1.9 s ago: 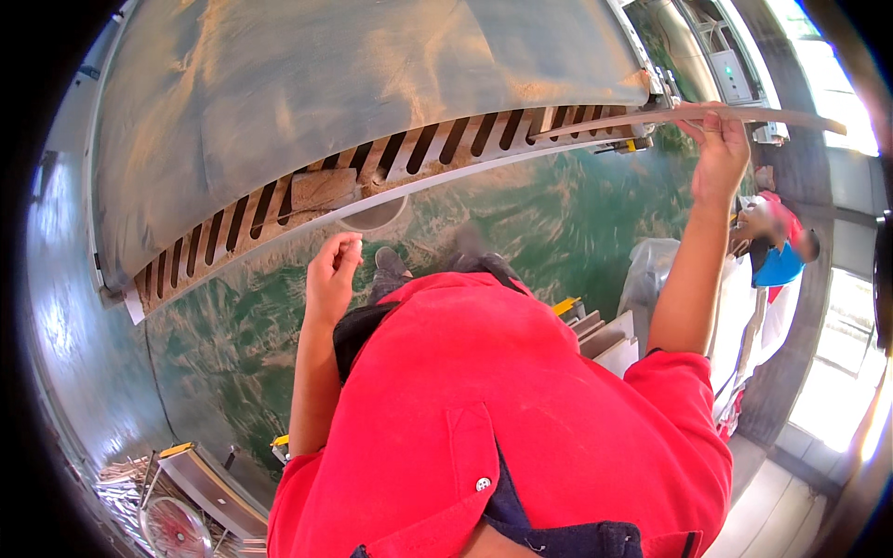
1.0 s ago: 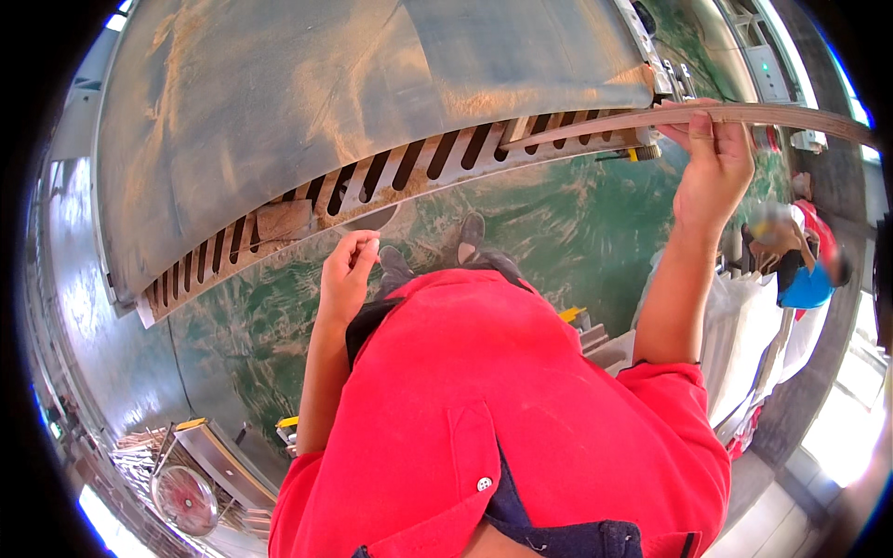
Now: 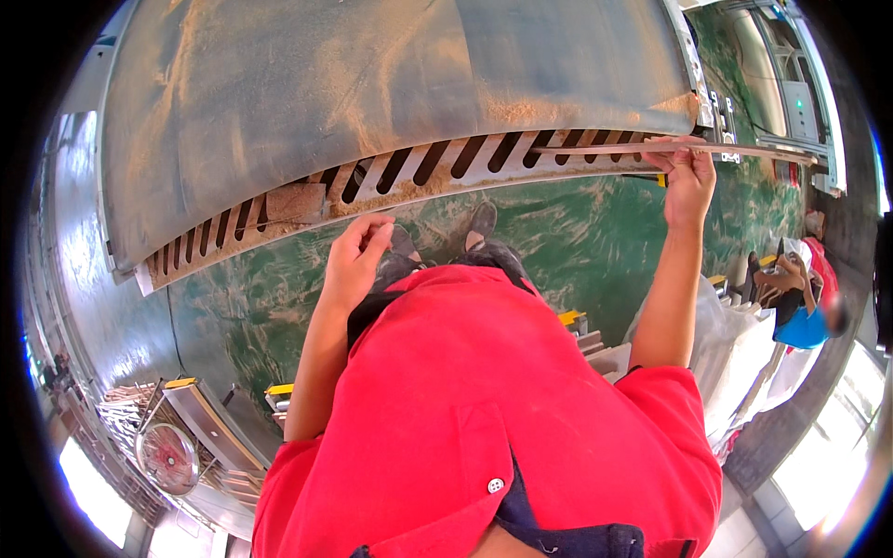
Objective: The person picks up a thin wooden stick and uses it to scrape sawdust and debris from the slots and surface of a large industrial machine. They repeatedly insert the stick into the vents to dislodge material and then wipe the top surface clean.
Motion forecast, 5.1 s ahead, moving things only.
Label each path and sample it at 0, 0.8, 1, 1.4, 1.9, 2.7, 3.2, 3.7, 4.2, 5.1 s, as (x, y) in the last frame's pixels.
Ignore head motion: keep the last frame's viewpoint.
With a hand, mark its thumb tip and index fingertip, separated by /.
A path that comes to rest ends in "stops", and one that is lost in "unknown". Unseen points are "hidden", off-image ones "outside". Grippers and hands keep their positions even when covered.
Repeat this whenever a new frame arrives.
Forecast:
long thin wooden stick with end block: (667, 146) (653, 144) (654, 146) (650, 165) (631, 165) (652, 167) (647, 170) (627, 162) (640, 149) (638, 150)
left hand: (386, 229)/(392, 224) (584, 156)/(573, 150) (573, 161)/(573, 154) (568, 171)/(566, 166) (546, 173)/(547, 169) (563, 167)/(562, 166) (556, 168)/(554, 166) (540, 168)/(540, 167) (550, 158)/(552, 154) (547, 166)/(542, 168)
right hand: (679, 144)/(674, 136) (672, 141)/(667, 136) (673, 143)/(669, 136) (669, 161)/(661, 154) (642, 164)/(638, 158) (659, 168)/(654, 160) (654, 169)/(649, 162) (634, 160)/(629, 154) (644, 148)/(638, 140) (636, 147)/(629, 139)

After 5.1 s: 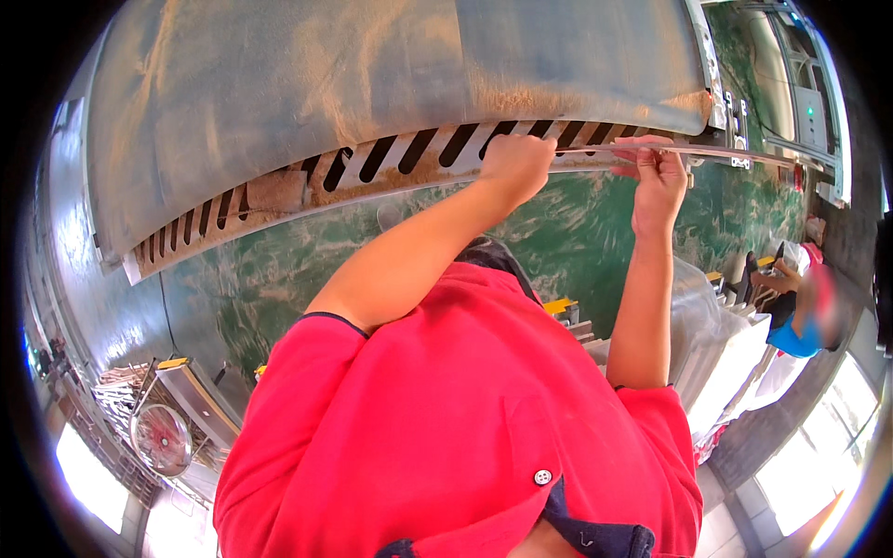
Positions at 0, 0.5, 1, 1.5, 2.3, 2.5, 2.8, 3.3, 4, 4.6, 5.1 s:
long thin wooden stick with end block: (645, 148) (696, 166) (620, 145) (674, 135) (639, 143) (611, 140) (656, 160) (747, 225) (763, 218) (717, 178) (736, 167)
left hand: (544, 157)/(539, 159) (550, 206)/(555, 192) (407, 256)/(408, 246) (381, 267)/(383, 254) (358, 264)/(360, 253) (352, 266)/(354, 256) (362, 270)/(364, 260) (376, 254)/(380, 243) (373, 251)/(377, 242) (375, 246)/(380, 238) (389, 246)/(392, 236)
right hand: (643, 145)/(636, 136) (711, 172)/(710, 160) (606, 145)/(601, 137) (682, 137)/(673, 128) (632, 144)/(630, 135) (590, 141)/(584, 135) (659, 164)/(659, 153) (799, 264)/(799, 255) (789, 238)/(787, 222) (733, 187)/(731, 180) (762, 178)/(757, 169)

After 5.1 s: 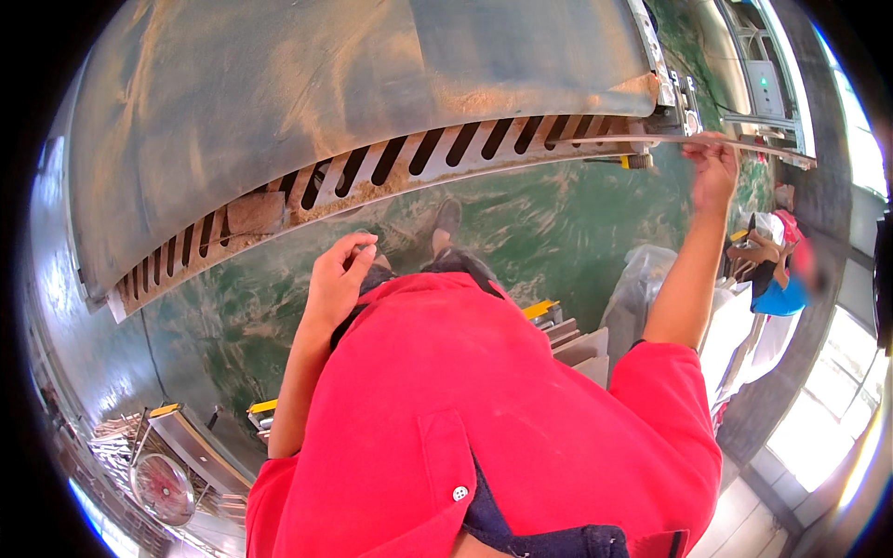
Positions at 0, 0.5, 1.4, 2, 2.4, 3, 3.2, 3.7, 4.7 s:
long thin wooden stick with end block: (691, 138) (681, 151) (712, 155) (623, 141) (708, 179) (673, 163) (618, 137) (588, 137) (595, 152)
left hand: (370, 251)/(373, 243) (374, 253)/(376, 244) (348, 257)/(351, 248) (349, 253)/(353, 245) (355, 251)/(359, 243) (345, 253)/(349, 244) (346, 255)/(349, 246) (346, 255)/(349, 246) (335, 258)/(339, 248)
right hand: (717, 143)/(711, 136) (706, 153)/(705, 147) (748, 161)/(743, 150) (625, 141)/(621, 134) (763, 199)/(762, 193) (711, 171)/(706, 158) (629, 135)/(622, 129) (587, 139)/(582, 135) (595, 148)/(588, 140)

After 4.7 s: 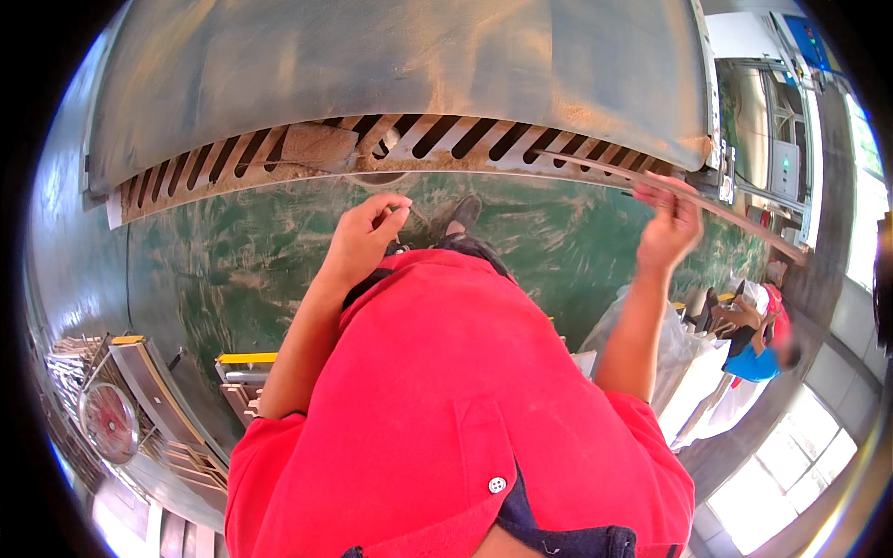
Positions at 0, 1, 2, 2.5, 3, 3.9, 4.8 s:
long thin wooden stick with end block: (667, 188) (647, 172) (627, 173) (624, 170) (606, 175) (658, 176) (667, 151)
left hand: (402, 215)/(405, 207) (408, 221)/(409, 213) (394, 230)/(396, 223) (388, 235)/(391, 226) (396, 232)/(401, 224) (388, 229)/(391, 222) (347, 230)/(352, 224)
right hand: (668, 185)/(665, 177) (653, 176)/(649, 167) (650, 175)/(644, 175) (625, 167)/(622, 167) (600, 166)/(597, 166) (672, 180)/(669, 179) (695, 141)/(690, 145)

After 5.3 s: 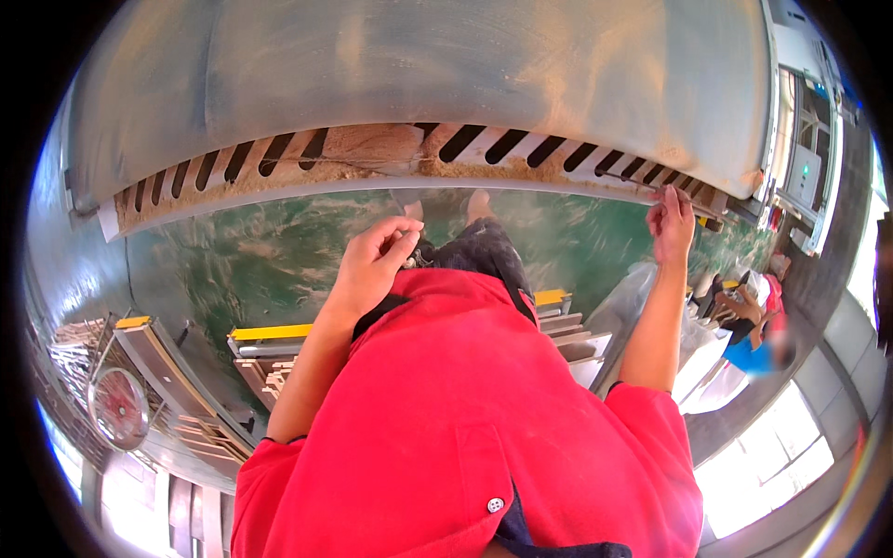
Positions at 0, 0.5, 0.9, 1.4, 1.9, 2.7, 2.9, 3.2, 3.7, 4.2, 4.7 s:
long thin wooden stick with end block: (670, 197) (721, 204) (728, 204) (775, 266) (752, 259) (676, 212) (674, 243) (681, 315) (648, 362) (601, 405) (607, 385)
flat brown wood scrap: (373, 146) (373, 146) (373, 146) (373, 146) (373, 146) (377, 134) (384, 141) (374, 154) (442, 154) (571, 161) (557, 182)
left hand: (412, 238)/(418, 233) (424, 240)/(428, 234) (403, 251)/(410, 244) (402, 287)/(407, 276) (420, 333)/(425, 322) (356, 150)/(354, 98) (355, 154)/(366, 109) (352, 155)/(353, 145) (411, 162)/(403, 148) (554, 165)/(553, 124) (300, 229)/(303, 205)
right hand: (670, 189)/(664, 188) (739, 207)/(734, 202) (761, 217)/(751, 214) (823, 297)/(813, 287) (800, 294)/(792, 286) (756, 258)/(745, 250) (757, 308)/(747, 299) (745, 402)/(736, 385) (677, 449)/(674, 436) (610, 475)/(607, 464) (638, 468)/(637, 456)

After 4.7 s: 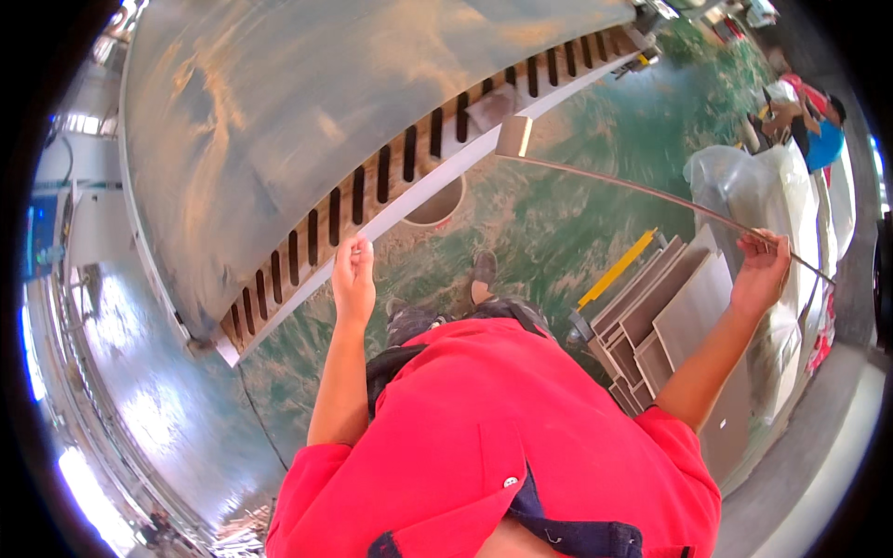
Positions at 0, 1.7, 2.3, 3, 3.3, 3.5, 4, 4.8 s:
long thin wooden stick with end block: (684, 202) (123, 404) (130, 410) (136, 398) (134, 389) (129, 375) (116, 369) (117, 373)
left hand: (372, 248)/(368, 237) (203, 395)/(207, 387) (170, 392)/(167, 376) (183, 388)/(183, 375) (186, 387)/(187, 375) (186, 385)/(189, 374) (189, 389)/(191, 379) (195, 384)/(199, 375)
right hand: (783, 243)/(769, 233) (114, 401)/(113, 393) (113, 411)/(117, 403) (124, 396)/(130, 384) (130, 387)/(132, 375) (122, 375)/(123, 366) (123, 379)/(121, 371) (92, 371)/(99, 358)

